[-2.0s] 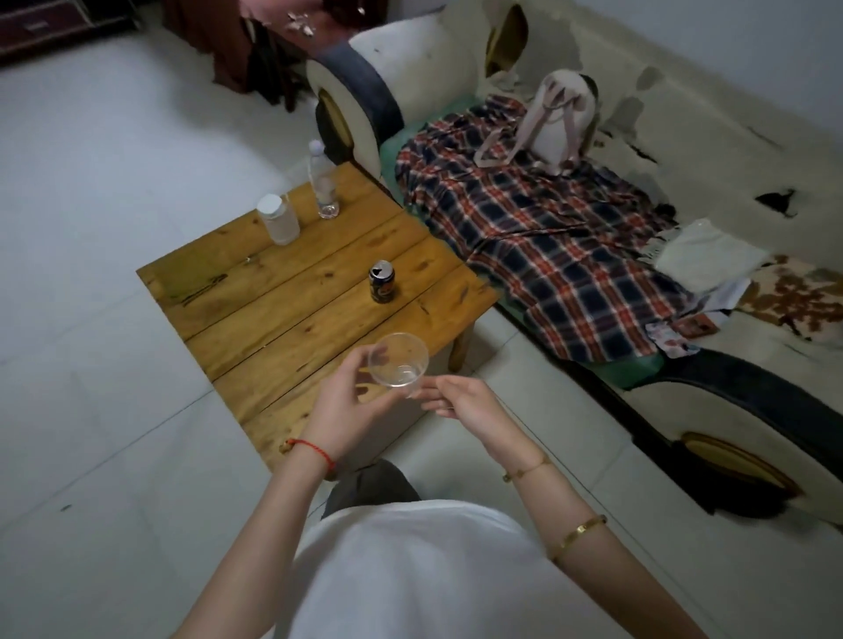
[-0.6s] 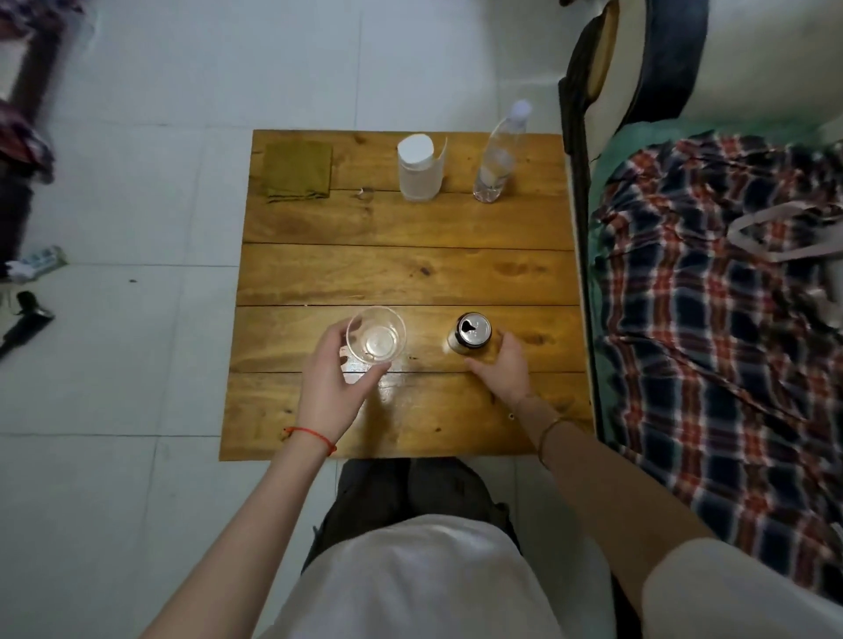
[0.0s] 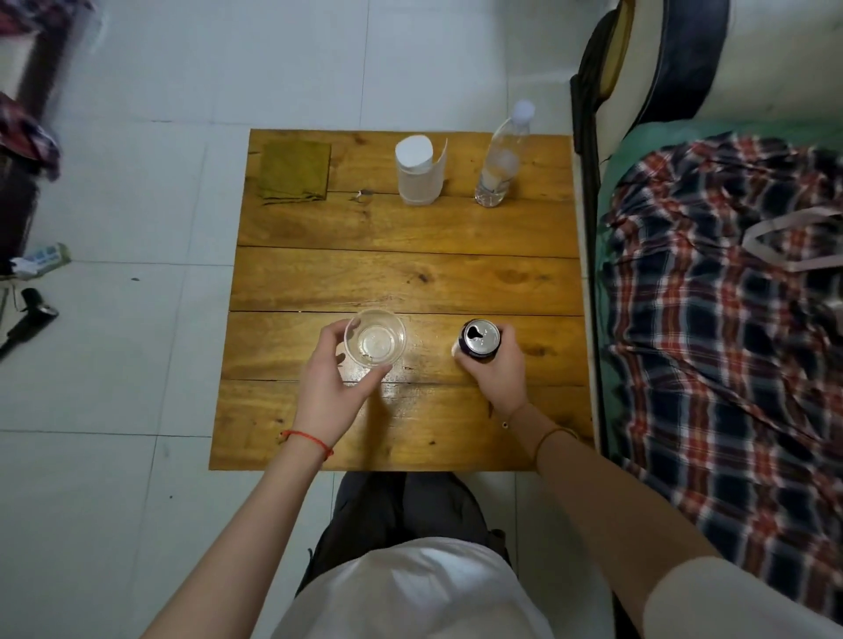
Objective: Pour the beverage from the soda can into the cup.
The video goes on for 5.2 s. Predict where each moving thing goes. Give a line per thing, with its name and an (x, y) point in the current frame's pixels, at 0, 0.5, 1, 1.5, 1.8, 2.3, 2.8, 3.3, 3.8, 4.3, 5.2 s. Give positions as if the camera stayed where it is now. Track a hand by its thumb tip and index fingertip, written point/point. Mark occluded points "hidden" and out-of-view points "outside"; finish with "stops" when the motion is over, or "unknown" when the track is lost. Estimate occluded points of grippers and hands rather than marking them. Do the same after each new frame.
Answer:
clear plastic cup: (375, 340) (379, 268) (377, 239) (398, 258) (399, 271) (391, 284) (390, 297) (386, 304) (394, 303) stops
blue Pepsi can: (478, 341) (537, 248) (563, 205) (539, 224) (536, 209) (529, 207) (528, 221) (540, 236) (543, 241) (551, 240) (520, 242)
left hand: (390, 366)/(360, 325) (409, 322)/(364, 238) (395, 310)/(359, 197) (421, 328)/(384, 215) (427, 338)/(384, 216) (420, 346)/(376, 242) (422, 358)/(375, 254) (421, 366)/(373, 260) (422, 367)/(377, 261) (429, 366)/(381, 262) (424, 368)/(374, 258)
right hand: (453, 355)/(485, 334) (498, 288)/(544, 201) (496, 282)/(554, 90) (495, 307)/(507, 101) (504, 294)/(506, 86) (501, 288)/(494, 84) (508, 297)/(499, 102) (518, 316)/(514, 120) (520, 323)/(515, 121) (531, 319)/(527, 119) (502, 318)/(491, 128)

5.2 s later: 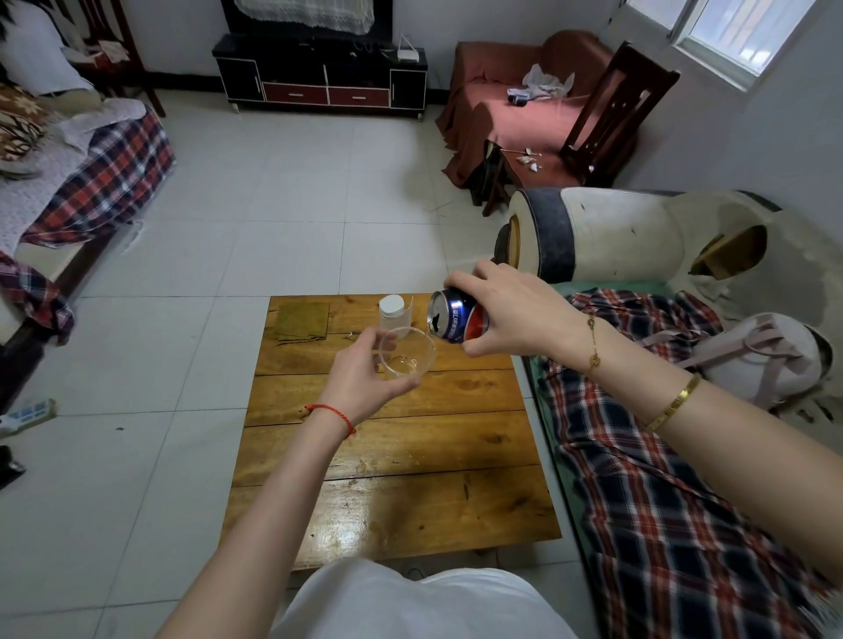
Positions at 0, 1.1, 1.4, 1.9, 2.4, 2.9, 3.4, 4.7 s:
clear plastic cup: (407, 354) (410, 360) (411, 359) (412, 355) (412, 356) (413, 359) (415, 360) (415, 372)
left hand: (424, 381)/(396, 335) (428, 387)/(399, 341) (431, 385)/(403, 341) (429, 380)/(404, 336) (428, 381)/(404, 338) (430, 383)/(404, 340) (433, 384)/(407, 339) (433, 397)/(407, 354)

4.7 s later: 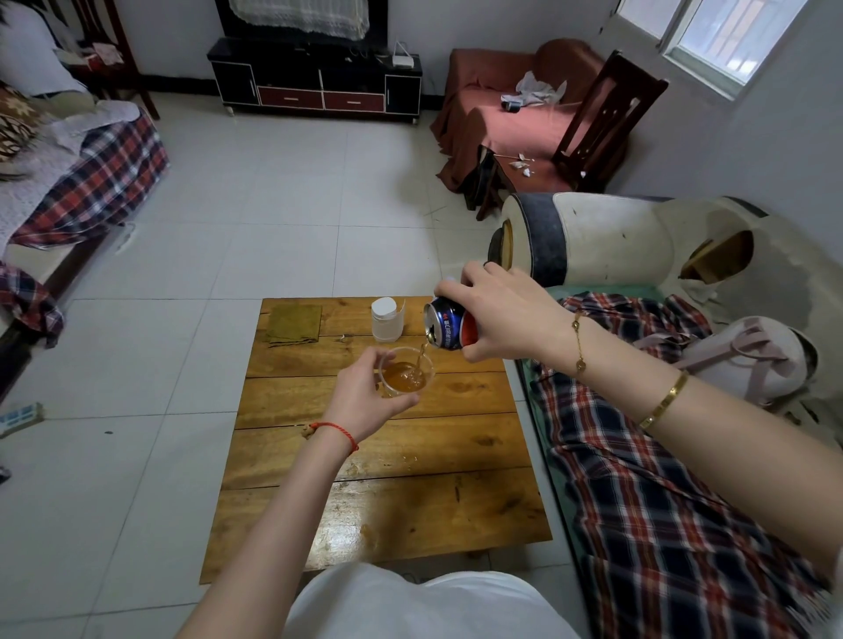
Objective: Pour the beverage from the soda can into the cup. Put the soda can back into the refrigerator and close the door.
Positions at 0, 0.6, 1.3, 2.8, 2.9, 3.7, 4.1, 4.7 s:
clear plastic cup: (404, 373) (404, 376) (387, 358) (371, 450) stops
blue Pepsi can: (450, 324) (449, 336) (444, 326) (442, 442) (442, 442) (442, 444) (441, 442) (419, 450)
left hand: (422, 398)/(397, 355) (422, 400)/(396, 358) (405, 380)/(380, 343) (386, 468)/(363, 442) (386, 471)/(363, 441) (419, 464)/(425, 467) (418, 458)/(430, 458) (386, 465)/(403, 473)
right hand: (454, 346)/(436, 285) (450, 358)/(432, 298) (430, 355)/(436, 303) (429, 458)/(444, 431) (429, 457)/(445, 430) (437, 461)/(451, 433) (435, 461)/(450, 434) (420, 472)/(430, 430)

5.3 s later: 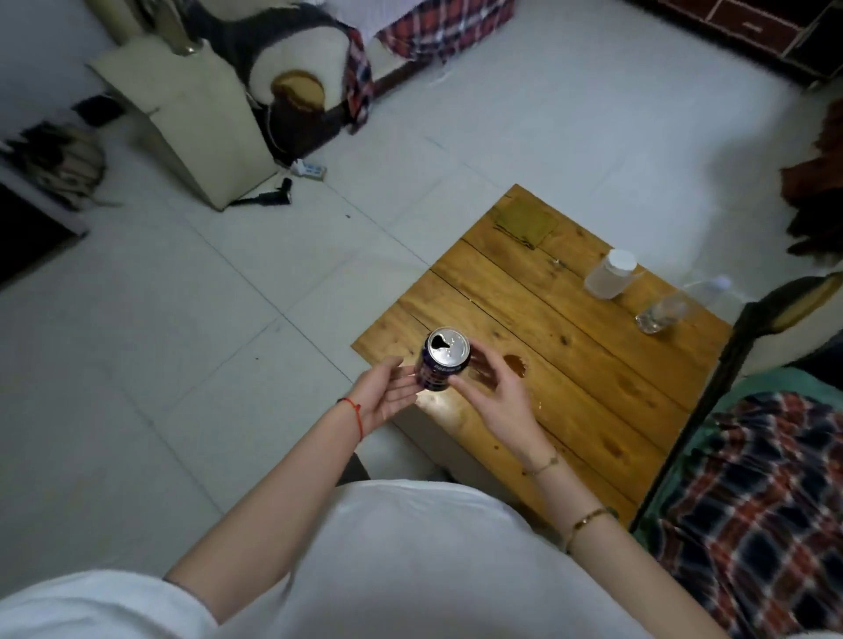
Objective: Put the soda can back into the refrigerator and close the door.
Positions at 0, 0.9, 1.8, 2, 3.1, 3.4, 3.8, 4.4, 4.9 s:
blue Pepsi can: (443, 358) outside outside outside outside outside outside outside outside
left hand: (404, 360)/(420, 374) outside outside outside outside outside outside outside outside
right hand: (448, 380)/(460, 339) outside outside outside outside outside outside outside outside

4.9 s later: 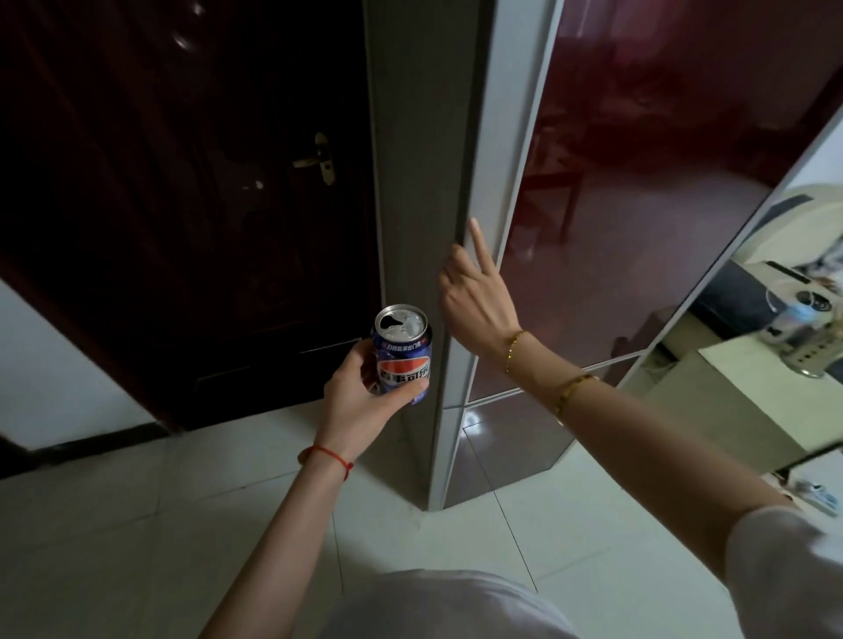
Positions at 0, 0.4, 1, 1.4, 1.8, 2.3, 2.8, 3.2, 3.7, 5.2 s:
blue Pepsi can: (402, 353) (408, 369) (566, 404) (672, 444) (814, 467) outside outside outside outside outside
dark red upper refrigerator door: (632, 184) (671, 204) (817, 296) outside outside outside outside outside outside outside
left hand: (428, 387)/(397, 345) (435, 407)/(408, 359) (571, 453)/(564, 384) (673, 500)/(675, 428) (804, 524)/(799, 454) outside outside outside outside outside
right hand: (455, 297)/(458, 288) (505, 331)/(497, 317) (747, 474)/(820, 446) outside outside outside outside outside outside outside

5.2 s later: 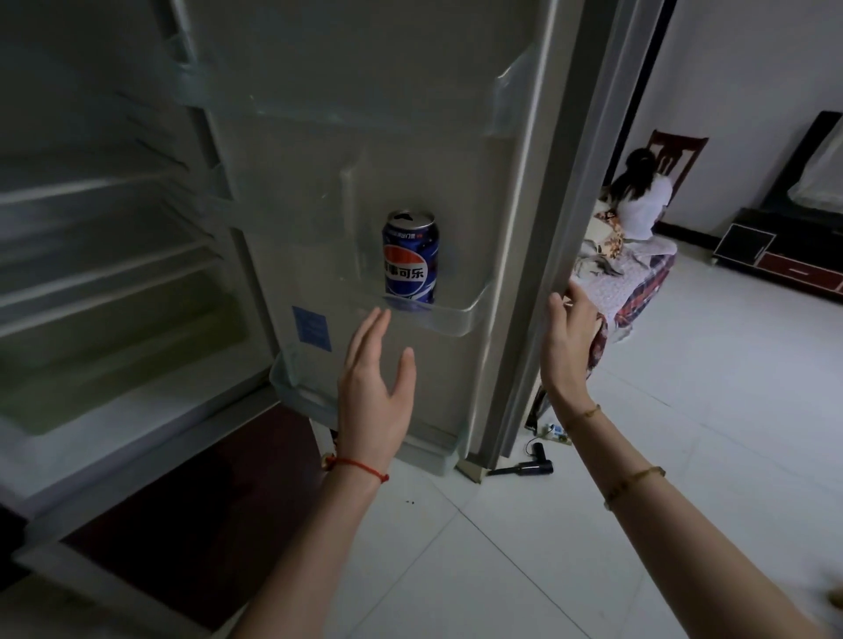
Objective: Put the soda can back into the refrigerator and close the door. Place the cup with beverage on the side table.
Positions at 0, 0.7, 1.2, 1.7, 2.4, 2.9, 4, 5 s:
dark red upper refrigerator door: (389, 217) (393, 305) (237, 370) (58, 343) outside outside outside outside
left hand: (407, 349)/(387, 309) (389, 496)/(350, 441) (274, 582)/(224, 529) (57, 612)/outside outside outside outside (18, 567)/(30, 511)
right hand: (554, 293)/(553, 290) (487, 452)/(502, 386) (335, 560)/(318, 478) (75, 601)/(41, 520) outside outside outside (133, 516)/(186, 465)

